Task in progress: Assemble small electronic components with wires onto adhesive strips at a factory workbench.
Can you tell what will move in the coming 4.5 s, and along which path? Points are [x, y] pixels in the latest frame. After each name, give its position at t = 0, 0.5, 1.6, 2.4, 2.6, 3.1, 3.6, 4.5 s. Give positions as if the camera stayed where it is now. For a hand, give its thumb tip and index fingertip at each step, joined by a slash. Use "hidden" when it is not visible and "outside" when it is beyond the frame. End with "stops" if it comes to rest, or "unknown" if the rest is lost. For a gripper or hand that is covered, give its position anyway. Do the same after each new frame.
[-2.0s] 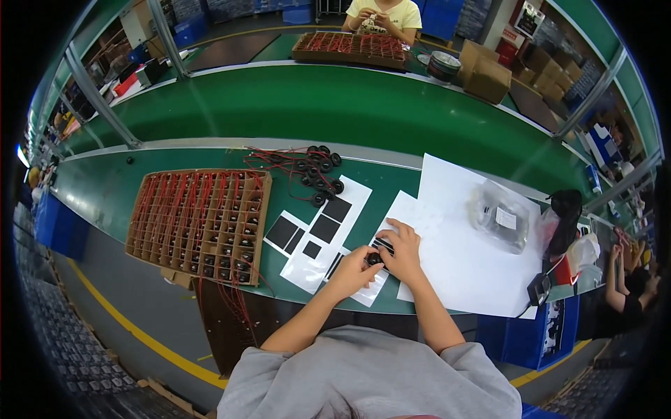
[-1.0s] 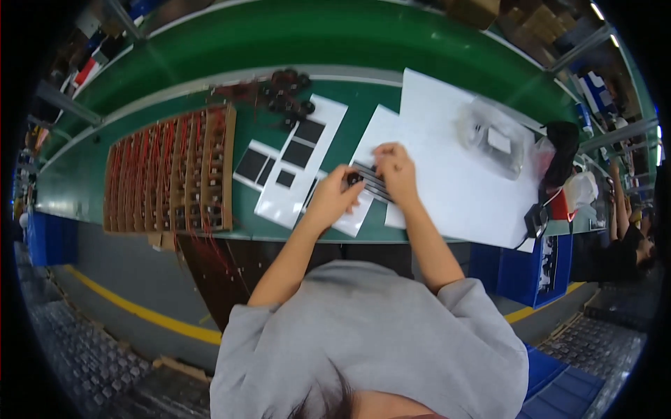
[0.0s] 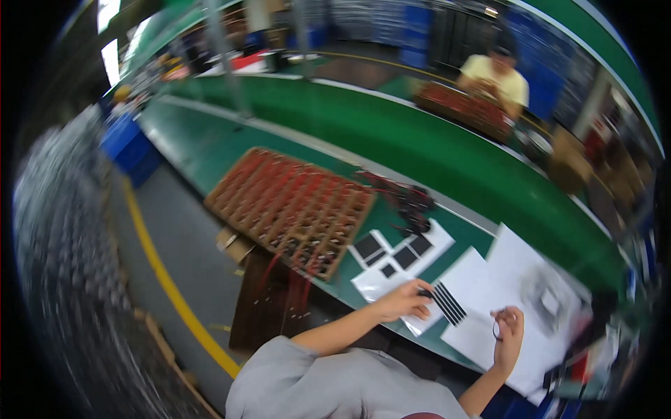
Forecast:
small round black speaker with wires: [425, 293] [428, 306] [423, 326] [429, 326] [429, 327] [429, 330] [428, 325] [426, 317]
thin black adhesive strip: [495, 327] [481, 323] [434, 336] [436, 332] [436, 332] [434, 336] [433, 332] [429, 333]
left hand: [426, 301]/[430, 290] [424, 315]/[435, 300] [423, 336]/[424, 314] [430, 337]/[429, 317] [430, 340]/[431, 318] [429, 340]/[430, 320] [424, 317]/[426, 315] [426, 318]/[424, 309]
right hand: [500, 322]/[506, 308] [483, 316]/[488, 297] [437, 335]/[433, 331] [439, 332]/[438, 330] [438, 333]/[438, 331] [433, 334]/[436, 333] [435, 333]/[433, 343] [429, 338]/[433, 345]

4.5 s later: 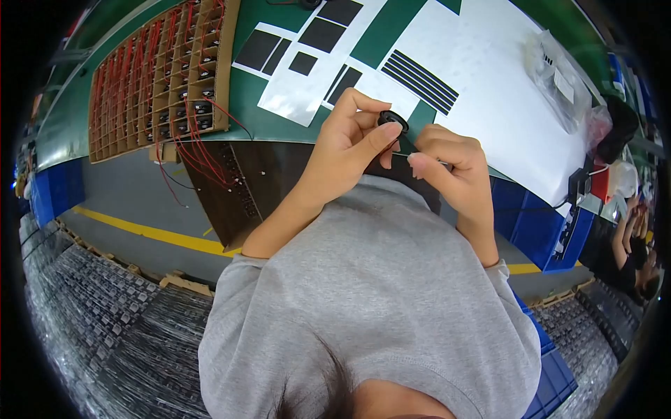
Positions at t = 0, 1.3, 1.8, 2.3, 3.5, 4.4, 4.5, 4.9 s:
small round black speaker with wires: [393, 124] [394, 137] [390, 137] [390, 137] [382, 135] [380, 133] [381, 135] [390, 134]
thin black adhesive strip: [409, 150] [405, 141] [403, 144] [403, 143] [392, 143] [401, 145] stops
left hand: [393, 126]/[386, 110] [381, 110]/[401, 129] [376, 107]/[407, 127] [386, 115]/[392, 125] [387, 126]/[398, 131] [399, 148]/[392, 124] [401, 151]/[393, 119] [402, 162]/[391, 120]
right hand: [412, 161]/[422, 169] [407, 146]/[406, 162] [406, 150]/[407, 157] [405, 147]/[407, 156] [393, 143]/[398, 153] [398, 144]/[398, 154] [400, 143]/[400, 154] [410, 142]/[408, 156]

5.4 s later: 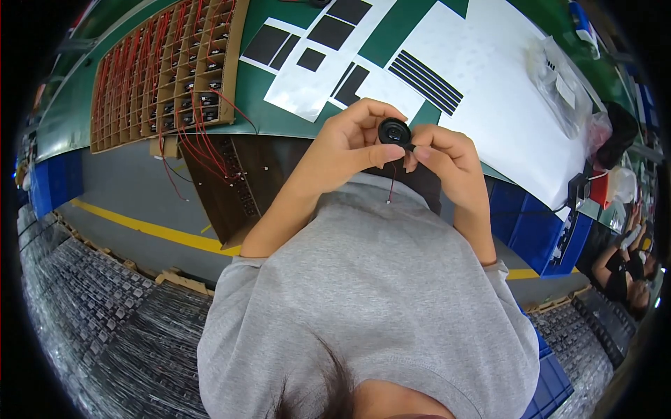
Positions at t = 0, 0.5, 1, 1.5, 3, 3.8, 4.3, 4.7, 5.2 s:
left hand: [402, 155]/[402, 119] [397, 142]/[404, 122] [390, 142]/[402, 130] [400, 152]/[401, 133] [393, 146]/[390, 131] [392, 141]/[402, 136] [388, 136]/[403, 134] [386, 132]/[404, 134] [389, 127]/[404, 133]
right hand: [416, 150]/[414, 161] [410, 155]/[414, 159] [403, 149]/[407, 154] stops

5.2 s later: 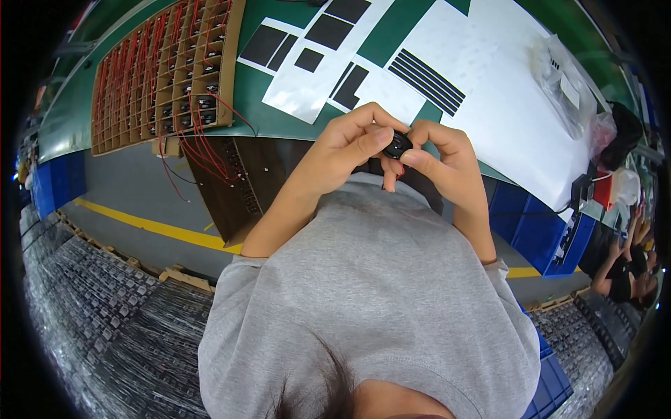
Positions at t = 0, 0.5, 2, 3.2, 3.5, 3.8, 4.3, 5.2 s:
left hand: [387, 130]/[403, 135] [383, 116]/[401, 135] [376, 116]/[386, 134] [378, 113]/[390, 131] stops

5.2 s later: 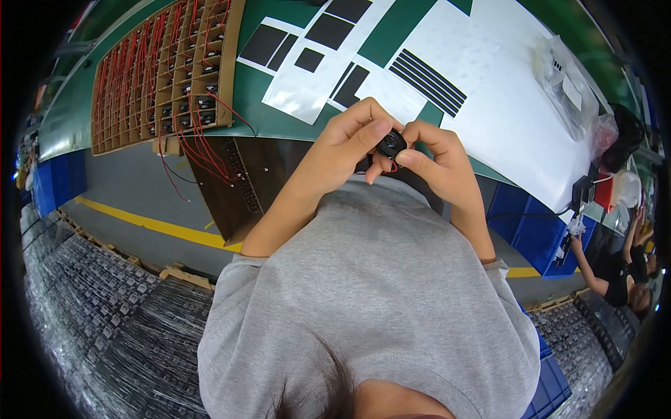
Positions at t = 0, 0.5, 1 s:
left hand: [383, 118]/[391, 133] [395, 134]/[398, 136] [395, 135]/[400, 139]

